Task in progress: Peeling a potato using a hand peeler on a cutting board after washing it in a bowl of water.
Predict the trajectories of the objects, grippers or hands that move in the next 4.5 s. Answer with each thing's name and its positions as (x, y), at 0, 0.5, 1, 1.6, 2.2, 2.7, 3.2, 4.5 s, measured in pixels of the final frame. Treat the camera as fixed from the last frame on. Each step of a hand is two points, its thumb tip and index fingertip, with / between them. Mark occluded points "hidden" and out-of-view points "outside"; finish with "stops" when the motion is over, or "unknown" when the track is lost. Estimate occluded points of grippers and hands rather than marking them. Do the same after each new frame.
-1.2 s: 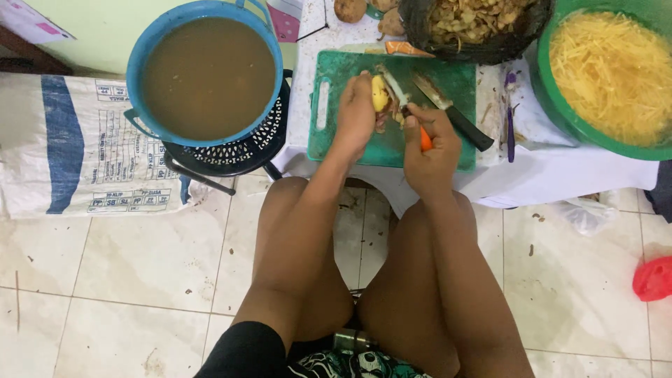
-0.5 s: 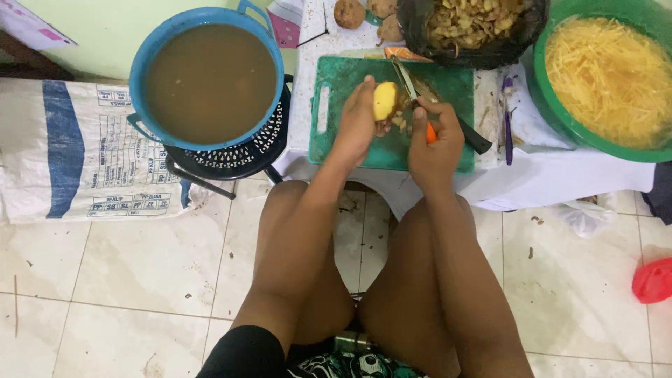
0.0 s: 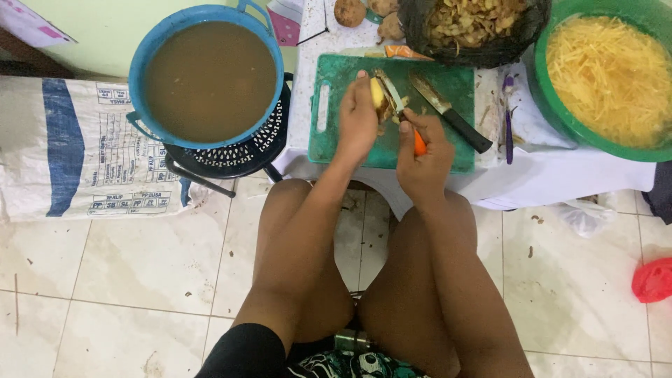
orange-handled peeler: (401, 113) (419, 96) (392, 120) (409, 99) (393, 111) (403, 103) (389, 116) (406, 99)
left hand: (363, 75)/(372, 99) (371, 75)/(394, 103) (357, 77)/(384, 94) (362, 76)/(393, 104) (364, 78)/(378, 100) (357, 81)/(379, 103) (350, 73)/(376, 93) (371, 81)/(378, 76)
right hand: (406, 125)/(406, 114) (431, 106)/(423, 97) (395, 128)/(391, 121) (416, 106)/(413, 102) (399, 123)/(394, 115) (411, 111)/(405, 109) (394, 130)/(393, 122) (412, 108)/(406, 105)

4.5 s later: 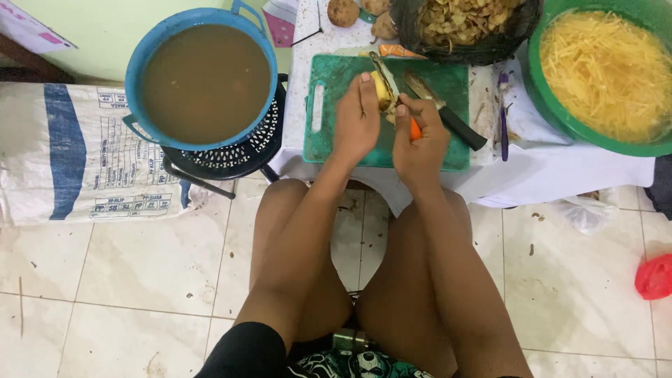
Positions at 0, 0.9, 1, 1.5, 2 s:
partly peeled potato: (379, 89) (391, 93) (382, 90) (367, 86) (398, 99)
orange-handled peeler: (397, 98) (410, 89) (409, 92) (392, 109) (411, 87)
left hand: (363, 80)/(371, 75) (375, 82)/(391, 79) (367, 78)/(377, 76) (350, 72)/(355, 92) (385, 86)/(383, 98)
right hand: (403, 106)/(397, 103) (424, 93)/(415, 94) (423, 99)/(413, 97) (398, 119)/(395, 111) (419, 93)/(412, 94)

